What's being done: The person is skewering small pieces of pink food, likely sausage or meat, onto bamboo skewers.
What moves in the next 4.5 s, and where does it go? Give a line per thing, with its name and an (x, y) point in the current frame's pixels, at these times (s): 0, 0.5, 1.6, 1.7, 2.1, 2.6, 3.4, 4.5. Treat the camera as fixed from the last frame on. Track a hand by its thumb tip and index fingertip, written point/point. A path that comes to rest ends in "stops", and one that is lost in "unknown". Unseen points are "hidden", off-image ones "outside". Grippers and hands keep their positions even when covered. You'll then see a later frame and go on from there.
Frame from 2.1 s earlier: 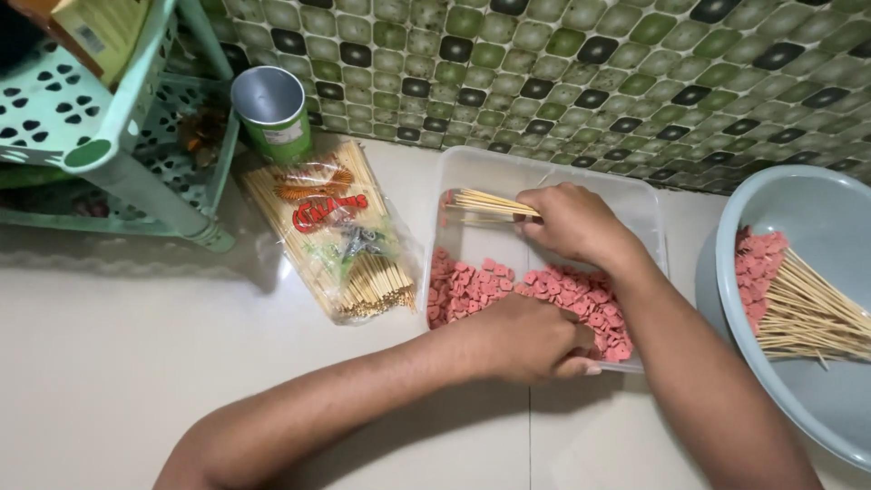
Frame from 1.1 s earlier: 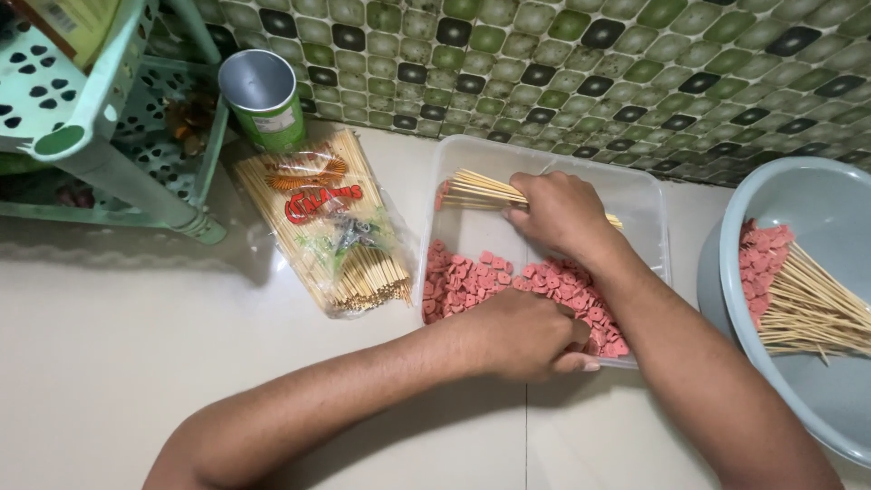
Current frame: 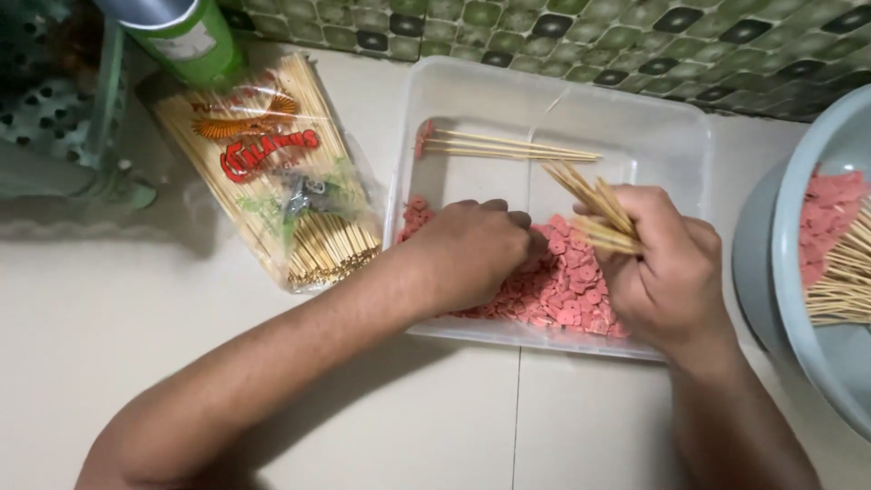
bundle of bare bamboo skewers: (608, 218) (572, 206) (577, 189) (585, 179) (606, 165) (609, 173) (610, 172) (612, 156)
small pink sausage slice: hidden hidden hidden hidden (518, 86) (518, 98) (533, 119) (524, 114)
left hand: (503, 262)/(539, 259) (494, 261)/(515, 245) (529, 265)/(525, 262) (549, 248)/(563, 236) (517, 107)/(517, 81) (514, 116)/(515, 99) (517, 133)/(515, 117) (508, 109)/(511, 113)
right hand: (588, 225)/(595, 200) (570, 227)/(575, 222) (574, 214)/(578, 207) (581, 204)/(571, 191) (590, 187)/(568, 174) (591, 194)/(596, 171) (589, 191)/(593, 172) (595, 177)/(586, 186)

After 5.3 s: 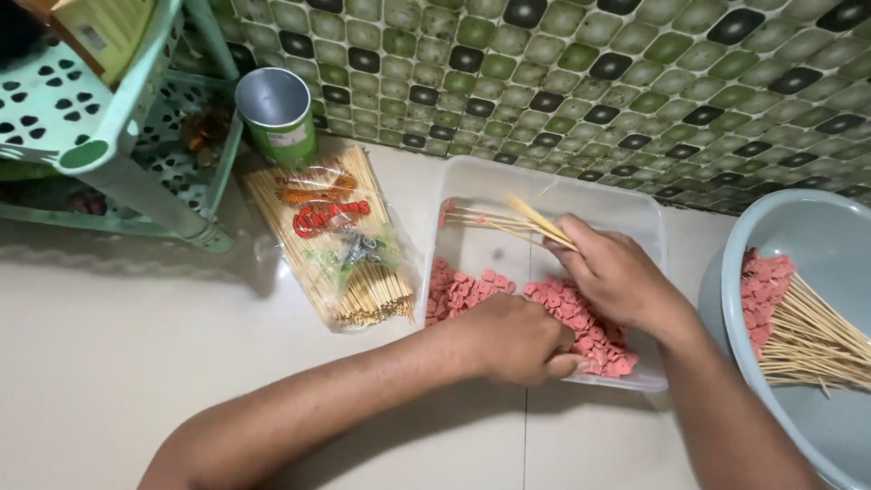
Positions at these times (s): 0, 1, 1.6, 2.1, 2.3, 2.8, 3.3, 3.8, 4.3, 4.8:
bundle of bare bamboo skewers: (555, 234) (510, 211) (506, 225) (505, 219) (519, 211) (521, 222) (527, 215) (508, 226) (505, 221) (544, 202)
right hand: (560, 251)/(560, 250) (520, 227)/(519, 227) (508, 251)/(516, 242) (510, 242)/(509, 236) (519, 235)/(515, 227) (513, 234)/(503, 229) (515, 227)/(513, 221) (506, 240)/(503, 234) (504, 235)/(505, 230) (535, 228)/(533, 216)

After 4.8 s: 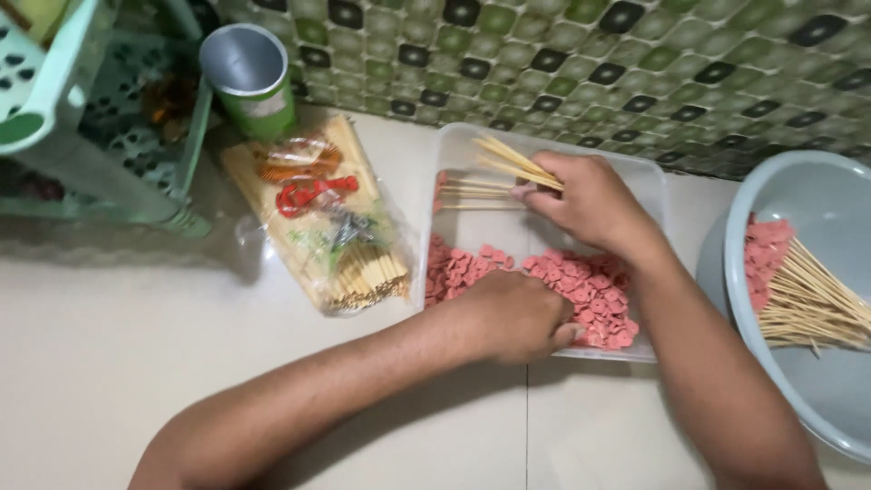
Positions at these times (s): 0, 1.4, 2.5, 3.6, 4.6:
bundle of bare bamboo skewers: (538, 174) (653, 178) (635, 176) (617, 213) (617, 215)
left hand: (570, 330)/(547, 331) (621, 328)/(613, 326) (606, 294)/(624, 283) (557, 173)/(555, 154) (546, 165)/(560, 155)
right hand: (528, 202)/(526, 190) (630, 197)/(618, 194) (624, 199)/(612, 187) (600, 221)/(603, 206) (599, 221)/(598, 208)

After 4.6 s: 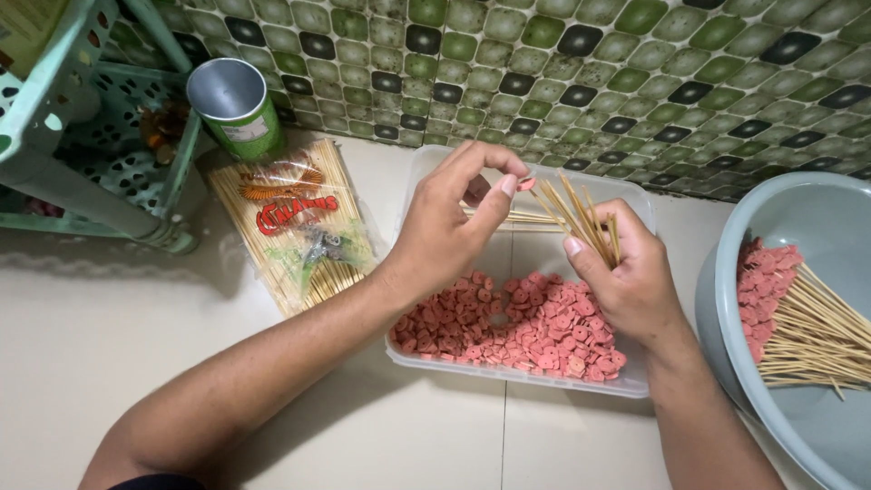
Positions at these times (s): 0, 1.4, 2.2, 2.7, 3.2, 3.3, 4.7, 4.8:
bundle of bare bamboo skewers: (593, 234) (534, 225) (471, 220) (473, 212) (471, 225) (472, 223) (590, 257) (581, 264)
small pink sausage slice: (525, 184) (458, 202) hidden hidden hidden hidden hidden hidden
single bamboo skewer: (555, 218) (504, 222) hidden hidden hidden hidden hidden hidden
left hand: (507, 183)/(521, 174) (546, 376)/(538, 360) (542, 370)/(530, 359) (540, 370)/(530, 358) (540, 370)/(523, 359) (541, 371)/(524, 361) (503, 314)/(516, 307) (504, 311)/(516, 304)
right hand: (575, 241)/(575, 227) (537, 239)/(541, 240) (487, 238)/(472, 231) (502, 230)/(482, 215) (478, 254)/(484, 248) (478, 249)/(486, 241) (574, 273)/(565, 265) (560, 279)/(571, 286)

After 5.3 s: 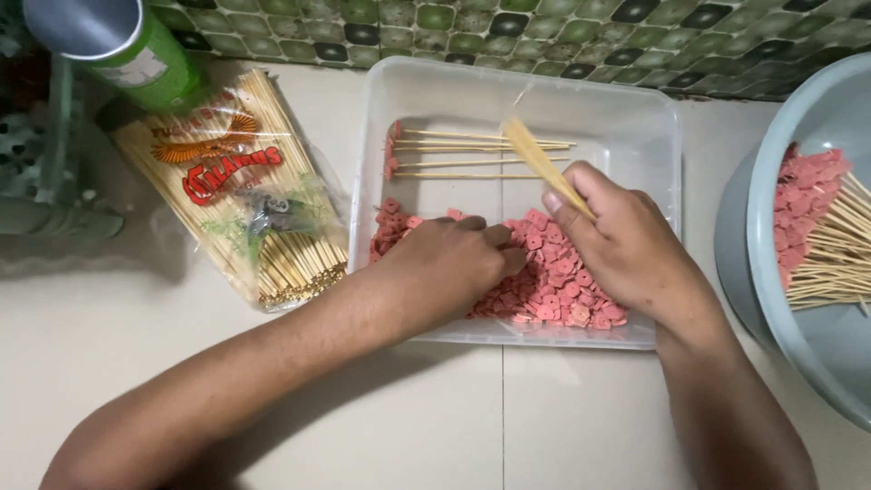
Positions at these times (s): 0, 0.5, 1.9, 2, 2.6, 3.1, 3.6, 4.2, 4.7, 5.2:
bundle of bare bamboo skewers: (561, 184) (580, 143) (580, 171) (582, 172) (582, 179) (598, 178) (593, 182) (594, 184) (655, 156) (682, 189)
small pink sausage slice: hidden hidden (481, 91) (487, 93) (498, 109) (500, 111) (501, 124) (512, 127) (486, 115) (459, 87)
single bamboo skewer: hidden hidden hidden hidden hidden (544, 160) (547, 169) (551, 175) (544, 184) (542, 164)
left hand: (479, 273)/(496, 264) (567, 296)/(586, 293) (480, 102)/(489, 68) (482, 105)/(494, 73) (502, 125)/(506, 87) (501, 131)/(510, 92) (509, 142)/(513, 100) (491, 116)/(498, 90) (477, 104)/(486, 113) (449, 85)/(458, 89)
right hand: (552, 202)/(565, 221) (567, 171)/(557, 172) (564, 190)/(554, 153) (563, 190)/(567, 149) (559, 194)/(563, 169) (568, 189)/(561, 184) (566, 191)/(562, 187) (565, 191)/(561, 188) (637, 146)/(585, 173) (641, 184)/(633, 180)

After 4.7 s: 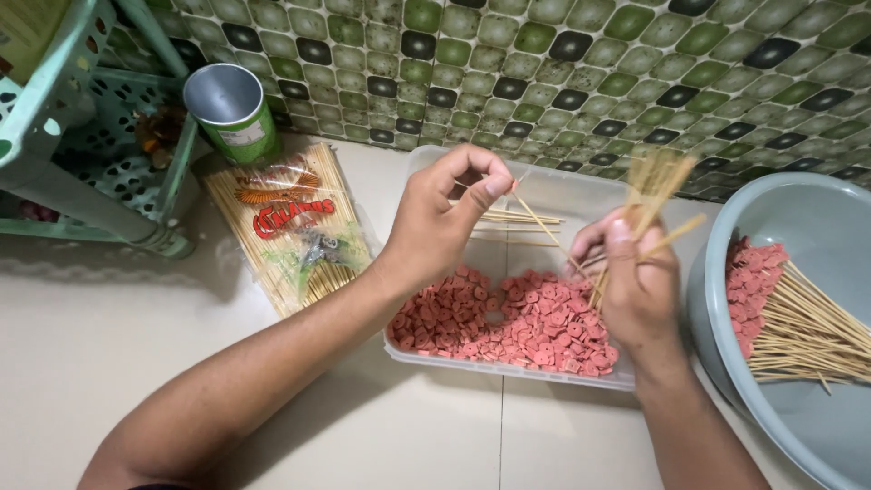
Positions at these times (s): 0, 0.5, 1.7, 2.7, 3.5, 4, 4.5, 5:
bundle of bare bamboo skewers: (640, 225) (663, 252) (511, 212) (491, 219) (488, 218) (536, 182) (563, 224) (582, 204)
small pink sausage slice: (512, 185) (493, 164) hidden hidden hidden hidden hidden hidden
left hand: (505, 177)/(511, 183) (486, 163)/(491, 166) (550, 384)/(560, 359) (552, 360)/(553, 360) (547, 360)/(551, 359) (550, 362)/(551, 358) (548, 328)/(544, 319) (558, 324)/(574, 322)
right hand: (625, 216)/(586, 235) (631, 246)/(625, 243) (509, 233)/(511, 224) (493, 250)/(494, 243) (492, 246)/(500, 237) (516, 220)/(516, 209) (548, 250)/(545, 251) (574, 228)/(554, 233)

